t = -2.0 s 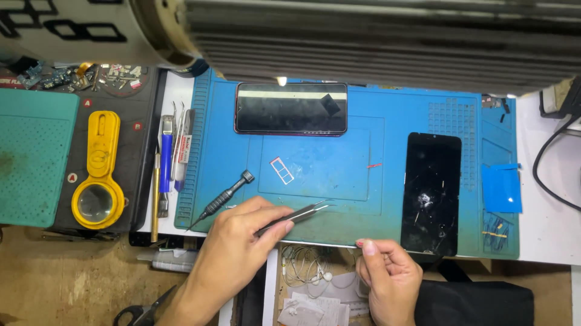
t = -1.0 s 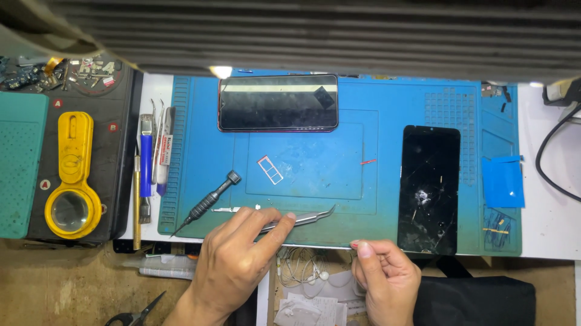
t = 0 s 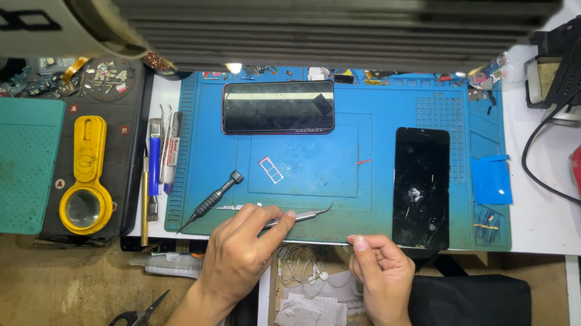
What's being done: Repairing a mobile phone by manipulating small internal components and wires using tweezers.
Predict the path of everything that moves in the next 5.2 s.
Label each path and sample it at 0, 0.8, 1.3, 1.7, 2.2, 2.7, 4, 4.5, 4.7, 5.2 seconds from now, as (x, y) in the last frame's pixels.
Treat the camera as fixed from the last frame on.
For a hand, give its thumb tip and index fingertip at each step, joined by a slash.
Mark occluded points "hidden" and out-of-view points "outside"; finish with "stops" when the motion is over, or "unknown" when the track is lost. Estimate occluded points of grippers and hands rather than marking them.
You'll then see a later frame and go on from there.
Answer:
curved metal tweezers: (292, 218) (291, 224) (267, 237) (277, 244) (287, 243) (287, 248) (294, 240) (297, 237) stops
tiny phone flex cable component: (349, 240) (349, 239) (335, 217) (336, 222) (338, 225) (340, 228) (335, 236) stops
left hand: (279, 218)/(289, 214) (271, 228)/(286, 219) (252, 241)/(262, 237) (258, 247)/(269, 241) (268, 245)/(277, 240) (268, 249)/(277, 245) (280, 236)/(283, 234) (284, 231)/(285, 230) (283, 229)/(284, 229) (285, 225)/(283, 228)
right hand: (359, 241)/(349, 245) (359, 238)/(349, 242) (345, 213)/(336, 222) (345, 216)/(336, 228) (347, 221)/(337, 232) (348, 222)/(339, 233) (343, 227)/(336, 241) stops

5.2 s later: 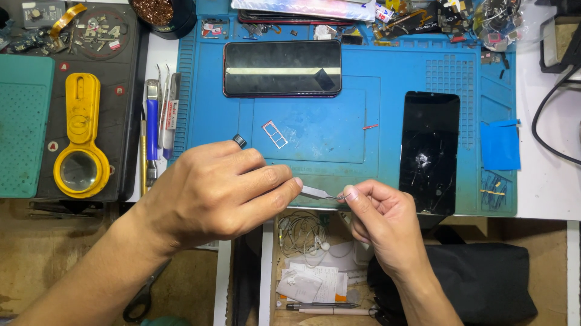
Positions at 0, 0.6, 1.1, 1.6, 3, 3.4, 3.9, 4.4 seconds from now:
curved metal tweezers: (304, 190) (307, 191) (318, 210) (320, 209) (315, 199) stops
tiny phone flex cable component: (340, 197) (344, 195) (336, 205) (336, 204) (339, 203) (338, 209) stops
left hand: (292, 179)/(289, 183) (318, 207)/(314, 190) (326, 209)/(328, 205) (324, 209)/(328, 204) (328, 208)/(327, 201) (331, 210)/(330, 207) stops
right hand: (348, 190)/(341, 205) (352, 191)/(342, 203) (345, 199)/(340, 215) (343, 202)/(334, 213) (350, 201)/(340, 210) (347, 203)/(341, 213) stops

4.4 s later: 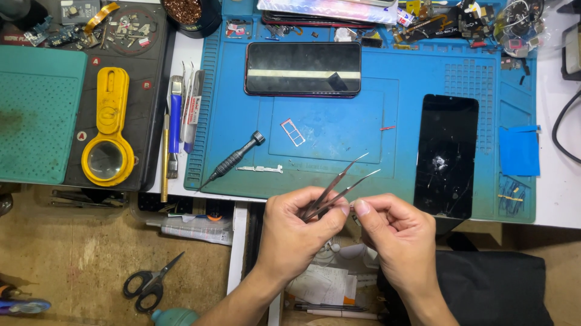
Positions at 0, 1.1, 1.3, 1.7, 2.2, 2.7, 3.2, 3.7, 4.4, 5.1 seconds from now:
curved metal tweezers: (332, 193) (334, 192) (337, 195) (338, 206) (344, 212) (336, 198) (336, 196) (336, 199) stops

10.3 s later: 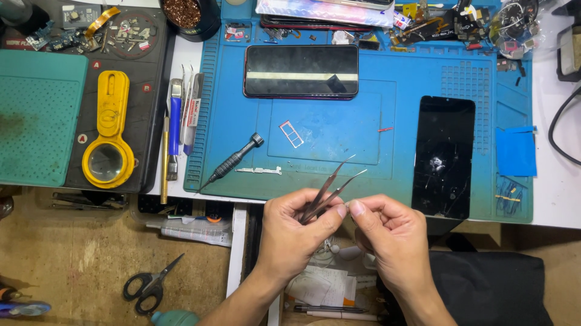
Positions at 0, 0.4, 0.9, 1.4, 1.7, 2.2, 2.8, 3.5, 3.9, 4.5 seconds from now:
curved metal tweezers: (326, 195) (328, 198) (327, 200) (328, 209) (330, 210) (337, 214) (338, 212) (330, 199) stops

